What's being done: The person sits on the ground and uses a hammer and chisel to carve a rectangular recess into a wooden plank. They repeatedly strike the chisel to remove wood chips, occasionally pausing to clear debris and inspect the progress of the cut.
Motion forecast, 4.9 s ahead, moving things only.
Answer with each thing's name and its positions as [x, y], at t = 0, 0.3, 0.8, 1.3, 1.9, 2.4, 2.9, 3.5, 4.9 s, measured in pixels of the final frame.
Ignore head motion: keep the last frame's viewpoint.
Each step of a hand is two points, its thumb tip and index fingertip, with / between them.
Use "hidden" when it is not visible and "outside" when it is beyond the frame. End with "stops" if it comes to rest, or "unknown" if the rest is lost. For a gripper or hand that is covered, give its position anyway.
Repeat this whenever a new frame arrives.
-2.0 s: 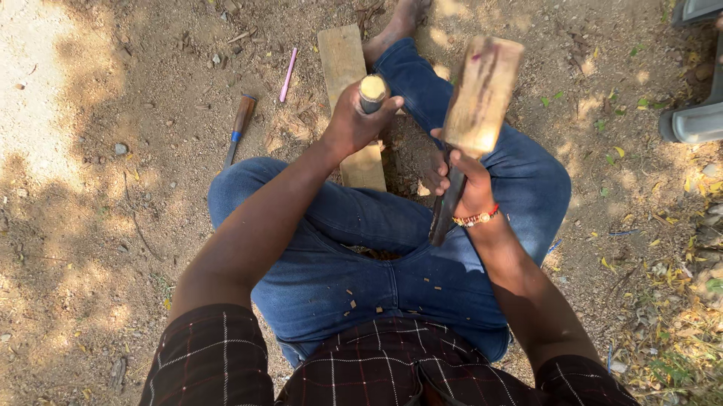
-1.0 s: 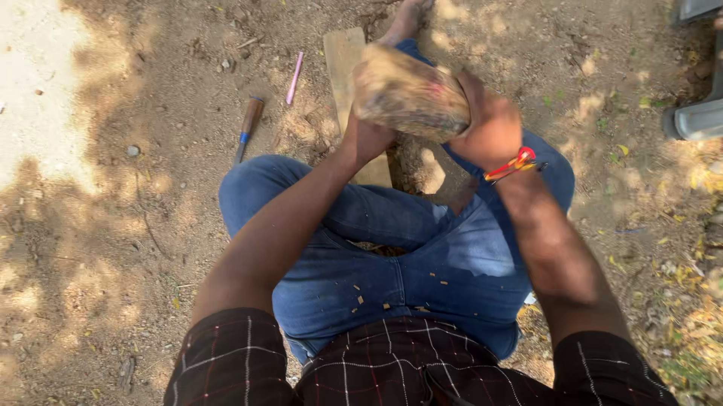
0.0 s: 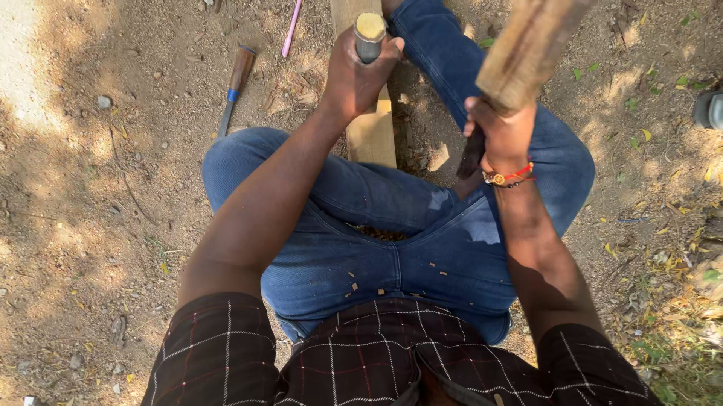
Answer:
wooden mallet: [524, 59] [673, 7] [445, 24] outside [672, 84] [595, 41] [529, 4] outside [634, 93]
wide chisel with grey handle: [368, 41] [361, 50] [356, 50] [357, 42] [379, 45] [373, 50] [380, 44] [379, 36] [368, 20]
left hand: [400, 42]/[388, 53] [399, 51]/[387, 55] [392, 40]/[384, 39] [397, 43]/[383, 45] [418, 51]/[405, 51] [411, 50]/[405, 44] [414, 48]/[404, 44] [417, 49]/[407, 44] [406, 36]/[394, 37]
right hand: [472, 98]/[484, 88] [603, 67]/[650, 38] [460, 85]/[483, 57] [535, 76]/[567, 62] [562, 76]/[586, 78] outside [477, 76]/[497, 65] [503, 23]/[525, 13] [552, 46]/[569, 40]

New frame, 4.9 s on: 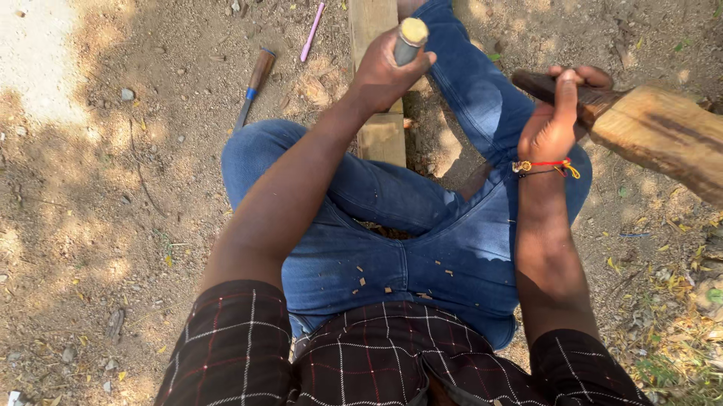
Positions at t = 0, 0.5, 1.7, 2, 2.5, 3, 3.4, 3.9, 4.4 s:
wooden mallet: [650, 130] [579, 107] [557, 94] [565, 85] [604, 147] [577, 189] hidden hidden hidden
wide chisel with grey handle: [409, 43] [358, 13] [294, 74] [279, 88] stops
wooden plank: [373, 45] [373, 45] [373, 45] [370, 127] [476, 173] [476, 173] [411, 165] [413, 157] [405, 112]
left hand: [431, 57]/[419, 56] [390, 16]/[378, 24] [323, 67]/outside [370, 74]/[406, 36] [249, 13]/outside [295, 84]/[291, 73] [325, 75]/[369, 75] [313, 85]/[331, 61] [344, 152]/[346, 156]
right hand: [572, 78]/[589, 74] [594, 81]/[595, 86] [568, 75]/[571, 72] [589, 64]/[582, 71] [649, 152]/[639, 167] [603, 204]/[596, 212] [579, 230]/[579, 235] [565, 222]/[565, 227] [560, 223]/[560, 226]

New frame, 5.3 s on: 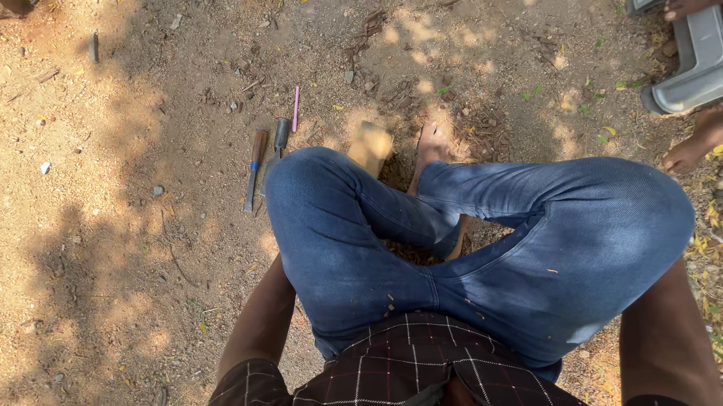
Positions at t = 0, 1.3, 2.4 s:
wide chisel with grey handle: [279, 144] [279, 144] [311, 137]
left hand: [338, 182]/[343, 182] [316, 174]/[302, 155] [318, 148]/[299, 132]
right hand: [539, 183]/[541, 185] [527, 160]/[526, 159] [568, 171]/[565, 169]

